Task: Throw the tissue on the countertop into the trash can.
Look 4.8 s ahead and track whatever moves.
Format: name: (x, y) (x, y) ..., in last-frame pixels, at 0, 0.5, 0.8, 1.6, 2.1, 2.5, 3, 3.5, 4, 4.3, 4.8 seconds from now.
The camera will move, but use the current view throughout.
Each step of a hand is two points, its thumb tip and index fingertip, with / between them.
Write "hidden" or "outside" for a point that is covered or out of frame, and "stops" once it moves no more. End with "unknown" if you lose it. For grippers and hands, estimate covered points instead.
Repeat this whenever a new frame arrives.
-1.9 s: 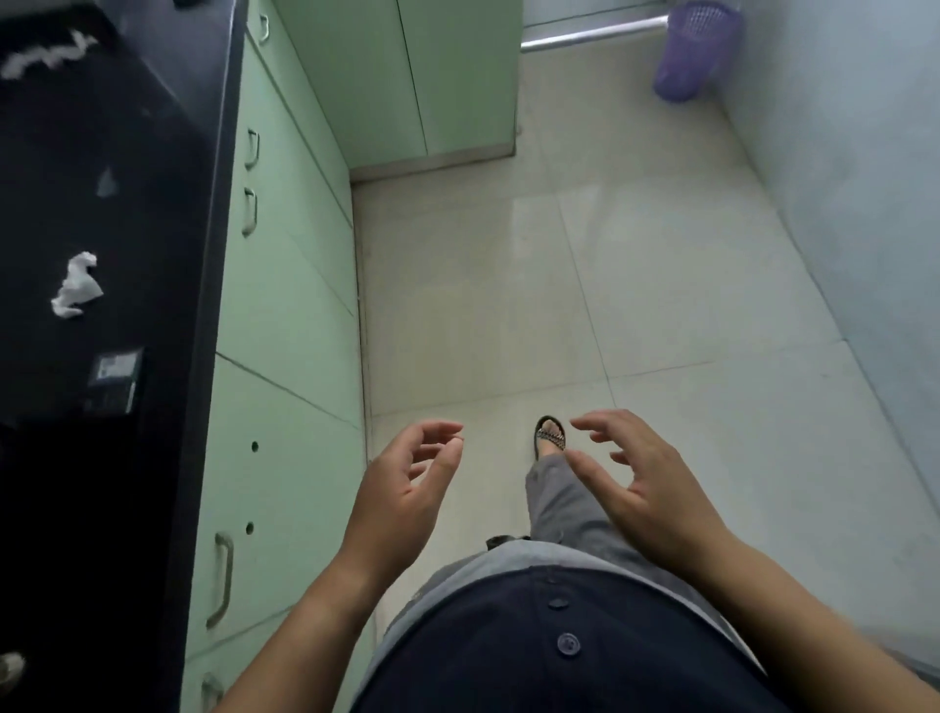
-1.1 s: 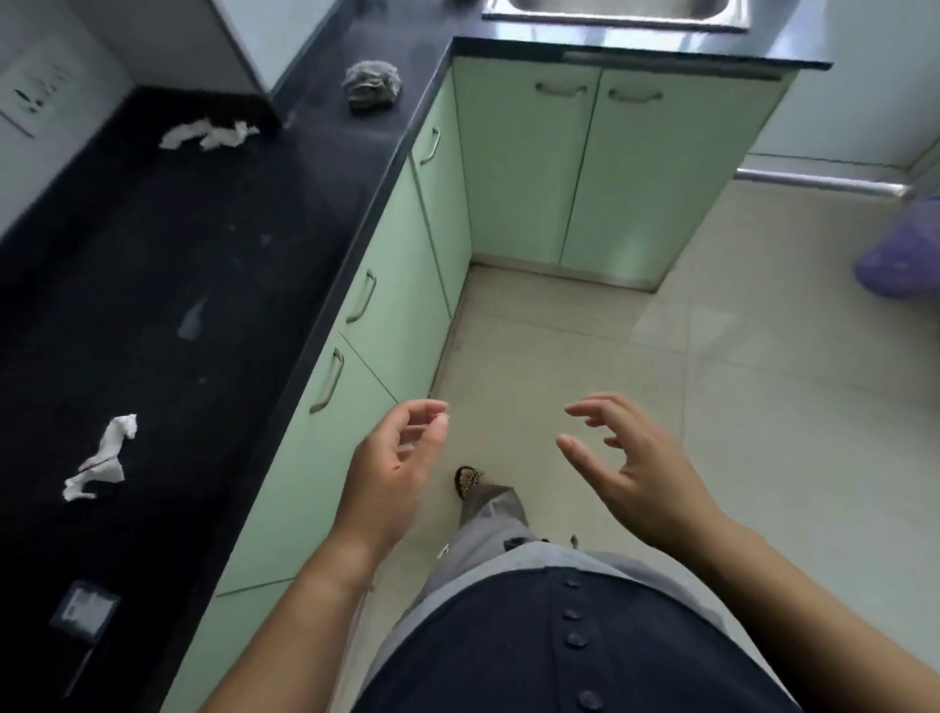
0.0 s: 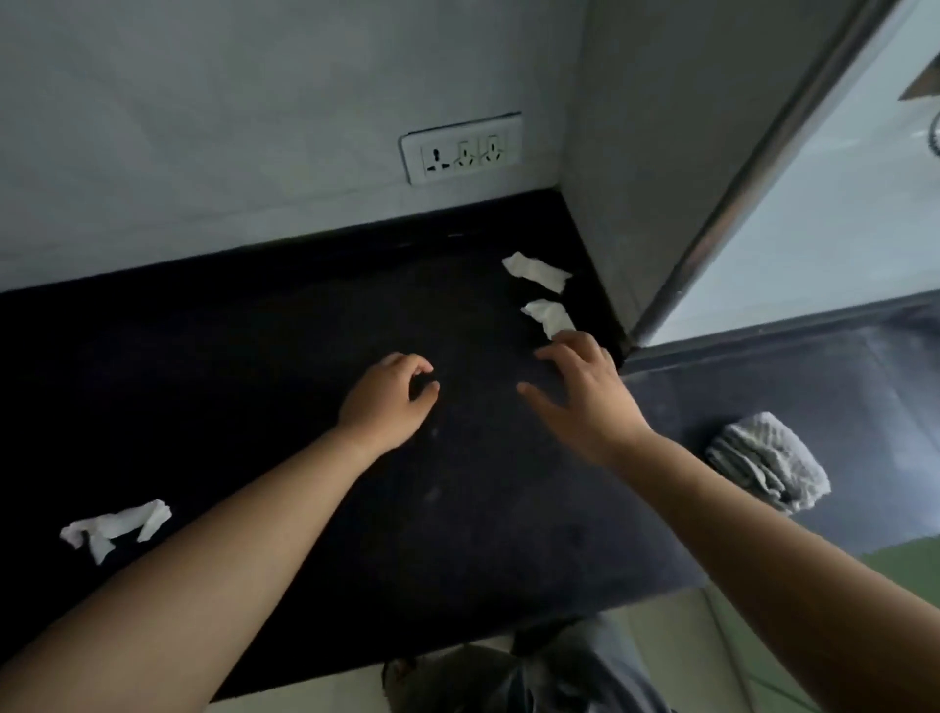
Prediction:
small crumpled white tissue: (549, 316) (530, 318) (512, 280) (374, 366) (70, 511) (62, 539) (66, 590) (96, 570) outside outside hidden
white tissue strip: (536, 271) (536, 271) (517, 259) (373, 361) (101, 502) (97, 528) (97, 580) (133, 559) outside outside hidden
long twisted white tissue: (115, 526) (115, 526) (115, 526) (115, 526) (115, 526) (72, 544) (72, 596) (104, 560) outside outside hidden
left hand: (437, 382)/(431, 370) (444, 342)/(422, 313) (444, 344)/(422, 315) (338, 414)/(330, 390) outside (9, 631)/outside (6, 623)/outside (20, 615)/(13, 573) outside outside unknown
right hand: (520, 384)/(539, 348) (527, 332)/(531, 307) (511, 276)/(510, 266) (369, 368)/(363, 356) (60, 519)/(56, 501) (44, 561)/(64, 495) (67, 620)/(70, 590) (81, 573)/(101, 565) outside outside unknown

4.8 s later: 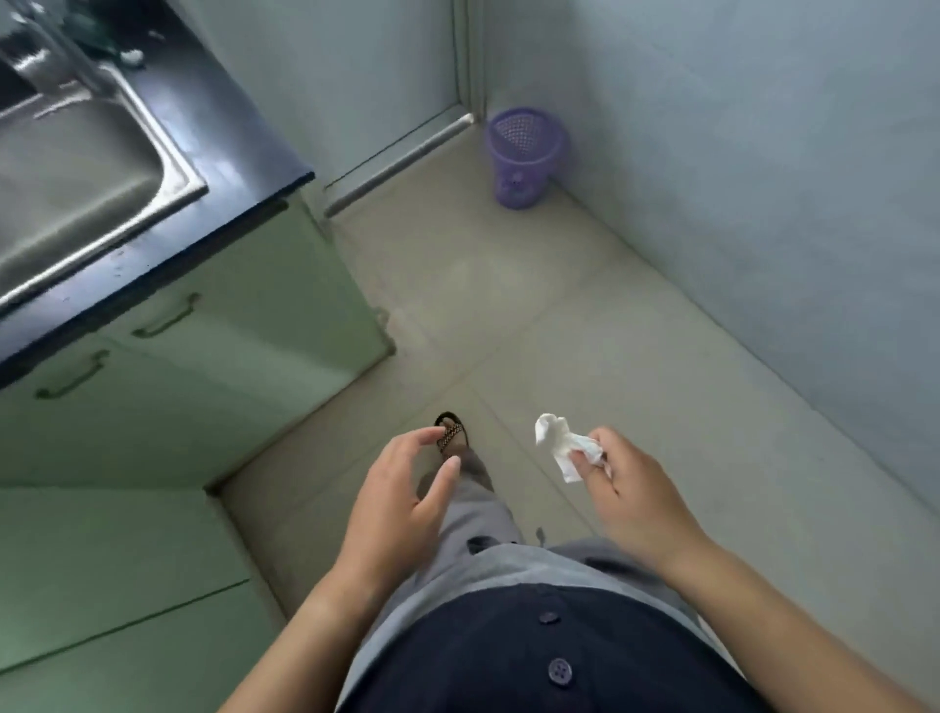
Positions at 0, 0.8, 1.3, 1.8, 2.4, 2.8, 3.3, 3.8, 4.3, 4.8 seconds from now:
small crumpled white tissue: (573, 450) (606, 105) outside outside (527, 86) (520, 137) (512, 148) hidden hidden hidden
white tissue strip: (573, 450) (606, 105) outside outside (527, 86) (520, 137) (512, 148) hidden hidden hidden
long twisted white tissue: (566, 445) (602, 142) (618, 29) outside (526, 107) (520, 154) (510, 163) stops
left hand: (456, 457)/(450, 424) (504, 96)/(503, 94) outside outside (482, 91)/(477, 89) (486, 130)/(482, 127) (487, 125)/(482, 122) (494, 38)/(492, 43) outside outside
right hand: (572, 448)/(589, 471) (608, 97)/(612, 124) outside outside (525, 82)/(529, 88) (517, 135)/(522, 140) (513, 145)/(518, 146) (526, 39)/(526, 52) outside outside

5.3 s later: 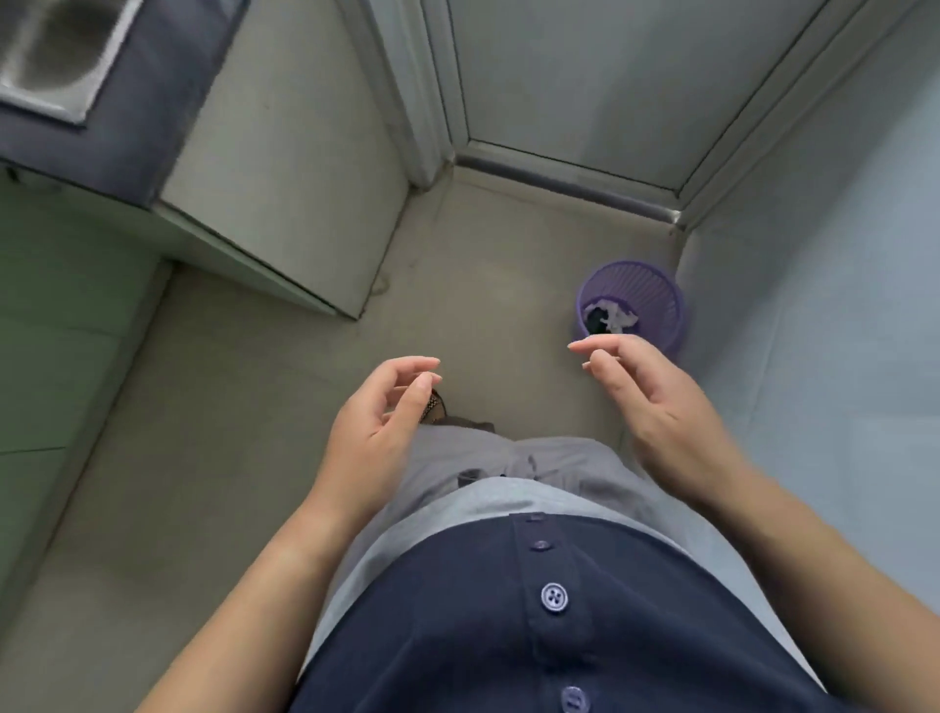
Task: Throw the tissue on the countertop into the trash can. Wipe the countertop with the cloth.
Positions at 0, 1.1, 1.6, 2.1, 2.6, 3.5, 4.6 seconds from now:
left hand: (426, 379)/(447, 367) outside outside outside outside outside outside
right hand: (594, 358)/(565, 354) outside outside outside outside outside outside

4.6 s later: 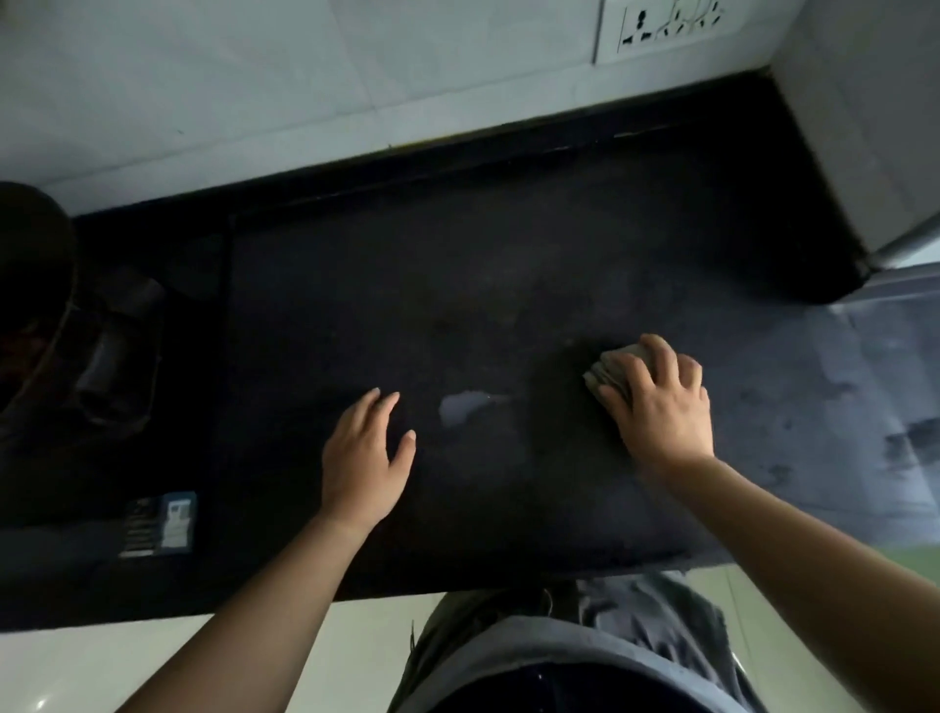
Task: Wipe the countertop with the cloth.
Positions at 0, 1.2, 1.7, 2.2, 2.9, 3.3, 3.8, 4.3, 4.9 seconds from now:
folded grey cloth: (621, 376) (473, 377) (334, 322) (389, 343) (455, 389) (418, 458) (432, 442) (575, 399) (676, 389)
left hand: (409, 432)/(393, 394) (316, 419)/(303, 386) (310, 413)/(303, 383) (309, 411)/(304, 382) (360, 525)/(355, 482) (360, 523)/(353, 480) (363, 522)/(356, 480) (485, 488)/(462, 445) (630, 533)/(604, 481)
right hand: (605, 388)/(621, 360) (451, 386)/(462, 360) (314, 332)/(321, 306) (371, 352)/(379, 328) (440, 396)/(447, 371) (408, 486)/(408, 454) (420, 464)/(418, 432) (565, 417)/(570, 387) (683, 405)/(678, 373)

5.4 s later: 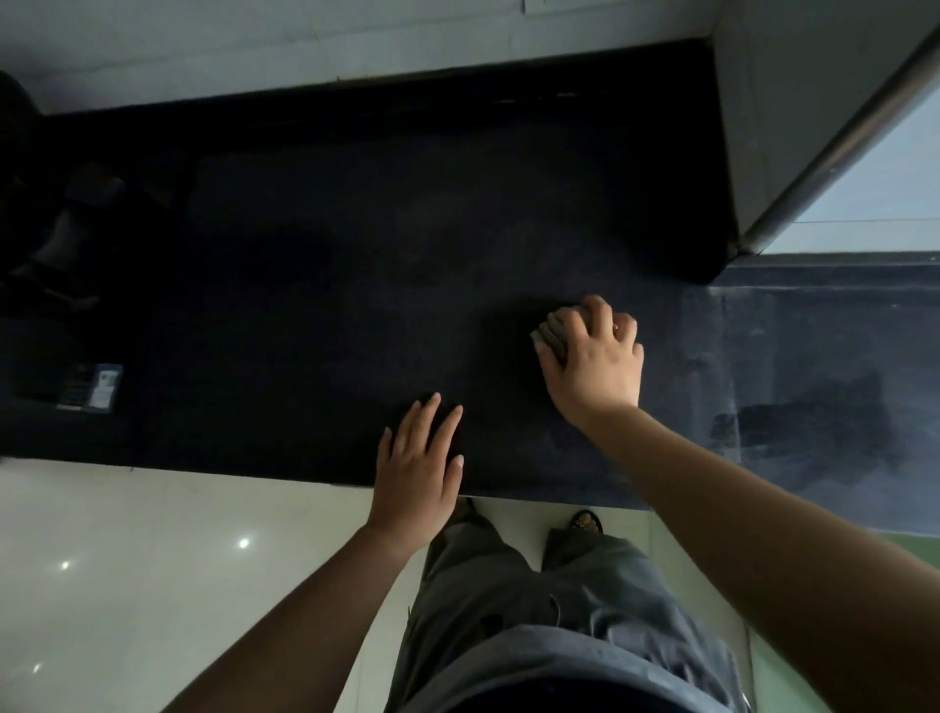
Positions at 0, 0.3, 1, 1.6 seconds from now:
folded grey cloth: (564, 334) (568, 382) (588, 427) (895, 469)
left hand: (458, 456)/(456, 411) (459, 455)/(456, 408) (461, 448)/(479, 401) (713, 447)/(715, 409)
right hand: (545, 340)/(561, 313) (557, 398)/(572, 372) (574, 413)/(594, 387) (887, 449)/(906, 427)

